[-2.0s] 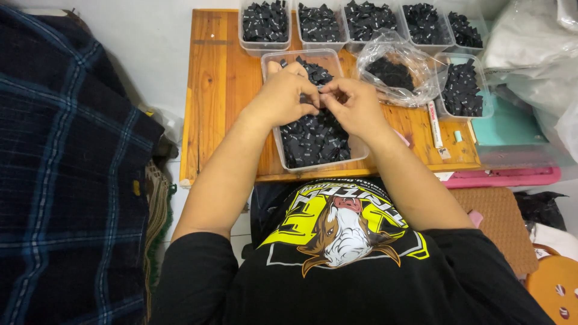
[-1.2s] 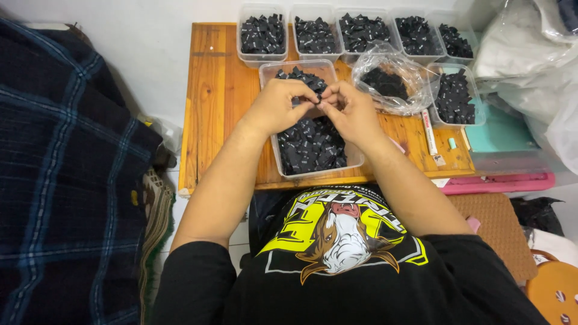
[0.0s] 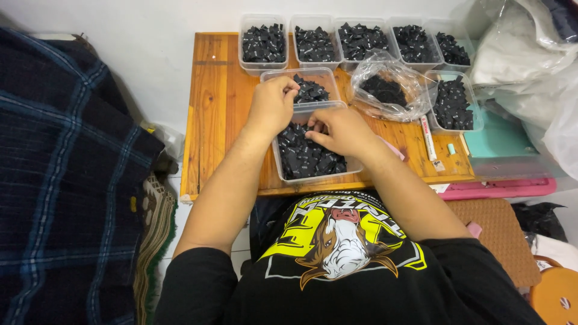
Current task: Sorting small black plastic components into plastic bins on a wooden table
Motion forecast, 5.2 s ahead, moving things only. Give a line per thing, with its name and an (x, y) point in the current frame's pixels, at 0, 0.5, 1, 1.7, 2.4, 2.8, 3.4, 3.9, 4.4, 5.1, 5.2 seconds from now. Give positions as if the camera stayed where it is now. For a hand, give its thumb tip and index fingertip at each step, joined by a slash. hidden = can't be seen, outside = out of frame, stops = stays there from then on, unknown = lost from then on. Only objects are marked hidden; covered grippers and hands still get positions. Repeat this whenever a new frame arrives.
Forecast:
small black piece with white print: hidden (315, 142) (315, 114) (313, 107) (306, 96) (297, 84) hidden hidden hidden hidden hidden
small black piece with white print: hidden hidden hidden hidden hidden hidden hidden (313, 122) (317, 113) (313, 107) (314, 108)
left hand: (296, 90)/(298, 88) (301, 96)/(304, 85) (311, 114)/(313, 112) (306, 103)/(310, 104) (307, 96)/(310, 95) (295, 91)/(298, 83) (288, 87)/(295, 78) (310, 110)/(317, 105) (316, 117)/(317, 112) (311, 104)/(315, 106) (311, 104)/(315, 106)
right hand: (309, 135)/(310, 126) (316, 148)/(317, 137) (315, 124)/(317, 119) (316, 114)/(317, 111) (307, 129)/(316, 130) (311, 142)/(314, 133) (310, 153)/(312, 136) (309, 129)/(311, 122) (315, 119)/(317, 116) stops

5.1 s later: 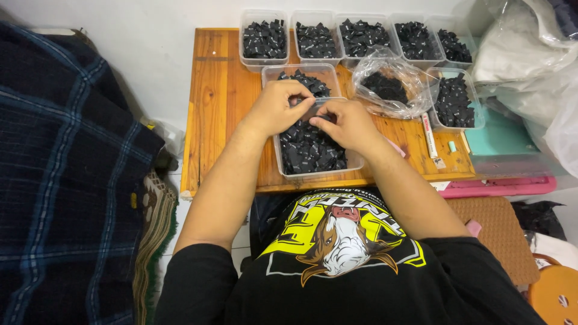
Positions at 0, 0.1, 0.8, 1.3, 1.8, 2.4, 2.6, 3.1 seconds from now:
left hand: (312, 100)/(316, 102) (312, 101)/(316, 102) (318, 117)/(321, 110) (315, 113)/(317, 106) (314, 102)/(319, 100) (314, 109)/(319, 105) (316, 113)/(322, 108) (317, 116)/(320, 106)
right hand: (314, 121)/(317, 117) (315, 117)/(318, 117) (316, 110)/(321, 117) (316, 111)/(319, 104) (323, 104)/(324, 100) (319, 109)/(321, 107) stops

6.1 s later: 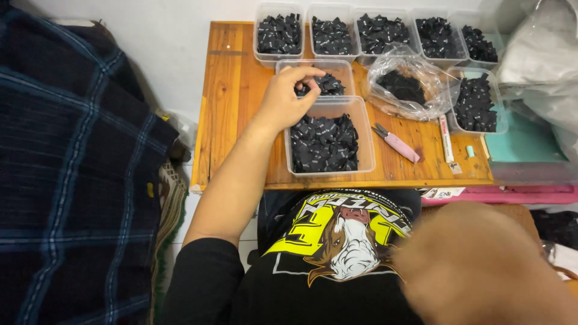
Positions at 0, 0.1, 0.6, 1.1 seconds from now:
left hand: (316, 90)/(323, 75) (317, 86)/(325, 73) (319, 90)/(326, 79) (323, 93)/(329, 89)

